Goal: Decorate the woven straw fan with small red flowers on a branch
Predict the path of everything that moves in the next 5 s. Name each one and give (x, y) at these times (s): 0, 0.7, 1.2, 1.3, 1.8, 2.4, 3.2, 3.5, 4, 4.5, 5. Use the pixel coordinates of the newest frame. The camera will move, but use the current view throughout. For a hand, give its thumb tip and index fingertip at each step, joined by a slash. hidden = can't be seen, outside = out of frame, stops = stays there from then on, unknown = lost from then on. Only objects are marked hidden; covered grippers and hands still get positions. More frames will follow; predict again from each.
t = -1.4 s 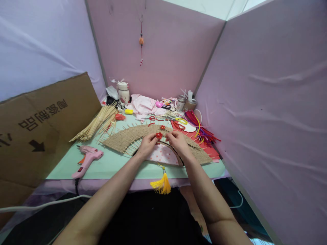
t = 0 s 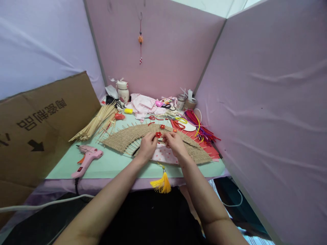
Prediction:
small red flower: (158, 135) (160, 138) (163, 144) (163, 145) (162, 144) (159, 135) (159, 135) (157, 135) (159, 136) (159, 130) (156, 131)
left hand: (157, 137)/(159, 138) (159, 138)/(162, 140) (161, 144)/(163, 148) (161, 145)/(163, 148) (161, 144)/(163, 147) (160, 137)/(161, 139) stops
right hand: (163, 133)/(163, 138) (164, 134)/(163, 138) (165, 140)/(162, 142) (165, 141)/(163, 143) (166, 141)/(164, 143) (163, 137)/(162, 136) (161, 138)/(159, 138) (162, 138)/(160, 135) (162, 137)/(159, 137) (161, 133)/(162, 134) (158, 135)/(159, 135)

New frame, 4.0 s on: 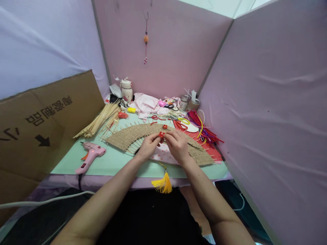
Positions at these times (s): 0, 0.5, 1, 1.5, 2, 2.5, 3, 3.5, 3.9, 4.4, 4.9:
small red flower: (161, 135) (162, 130) (159, 131) (149, 141) (151, 142) (151, 143) (152, 144) (157, 136) (162, 133) (168, 132) (166, 133)
pink hot glue gun: (91, 153) (91, 153) (91, 153) (91, 153) (91, 153) (91, 153) (91, 153) (89, 151) (131, 142) (148, 145) (148, 144)
right hand: (165, 137)/(162, 137) (164, 133)/(165, 134) (161, 134)/(162, 135) (154, 143)/(152, 144) (153, 146)/(151, 146) (154, 149)/(151, 149) (155, 145)/(153, 146) (160, 138)/(160, 140) (164, 134)/(164, 136) (169, 133)/(169, 136) (168, 134)/(169, 137)

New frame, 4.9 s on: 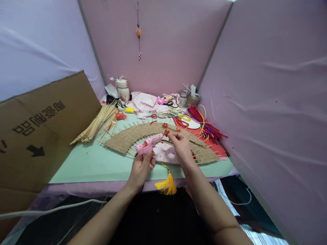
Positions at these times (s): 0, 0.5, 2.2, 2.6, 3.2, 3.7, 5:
small red flower: (167, 133) (167, 132) (169, 133) (183, 123) (179, 129) (180, 131) (181, 134)
pink hot glue gun: (148, 146) (147, 146) (149, 147) (115, 146) (87, 164) stops
left hand: (151, 150)/(154, 156) (151, 150)/(153, 157) (152, 152)/(153, 161) (121, 151)/(115, 151) (103, 168)/(104, 155) (172, 143)/(172, 140) (175, 137)/(179, 135)
right hand: (168, 133)/(169, 137) (168, 133)/(170, 137) (169, 134)/(170, 138) (185, 124)/(185, 126) (183, 129)/(182, 131) (183, 132)/(182, 134) (183, 136)/(184, 136)

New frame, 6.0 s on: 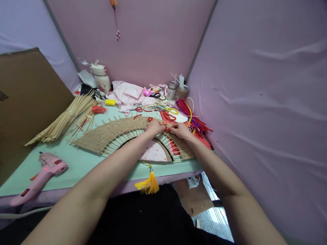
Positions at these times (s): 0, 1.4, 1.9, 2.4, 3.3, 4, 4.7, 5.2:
right hand: (168, 129)/(171, 132) (167, 131)/(170, 133) (168, 129)/(171, 132) (166, 130)/(170, 133) (166, 130)/(170, 133) (174, 124)/(174, 126) (169, 129)/(170, 133) (170, 129)/(170, 133)

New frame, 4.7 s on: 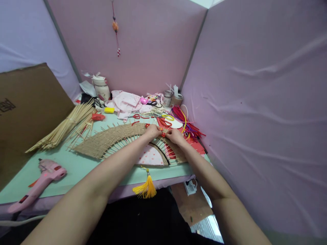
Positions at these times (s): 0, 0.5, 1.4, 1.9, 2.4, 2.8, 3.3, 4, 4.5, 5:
left hand: (162, 134)/(161, 134) (162, 135)/(161, 135) (161, 135)/(161, 135) (163, 135)/(162, 135) (162, 134)/(163, 135) (161, 133)/(163, 133) (125, 114)/(123, 118) (107, 115)/(107, 110) (102, 105)/(104, 105) (99, 96)/(101, 97)
right hand: (166, 134)/(167, 138) (166, 135)/(167, 139) (167, 133)/(165, 134) (166, 135)/(165, 135) (166, 134)/(165, 135) (166, 134)/(164, 133) (161, 120)/(160, 121) (114, 112)/(111, 105) (127, 101)/(126, 103) (116, 97)/(116, 96)

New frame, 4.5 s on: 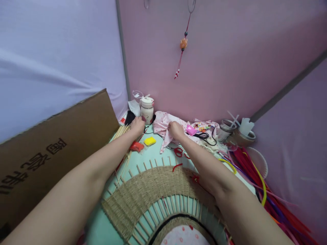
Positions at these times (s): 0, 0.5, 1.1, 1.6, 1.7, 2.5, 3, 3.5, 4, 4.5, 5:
thin brown twig: hidden (149, 120) (154, 122) (163, 134) (169, 144) (201, 180) (220, 194) (190, 166) (213, 202) (183, 173) (183, 182)
left hand: (144, 126)/(146, 127) (144, 119)/(145, 119) (146, 123)/(148, 115) (161, 140)/(165, 135) (171, 149)/(172, 148) unknown
right hand: (171, 126)/(169, 127) (162, 122)/(161, 120) (161, 118)/(160, 121) (167, 126)/(169, 132) (170, 138)/(173, 143) (204, 176)/(201, 180) (214, 185)/(228, 200) unknown

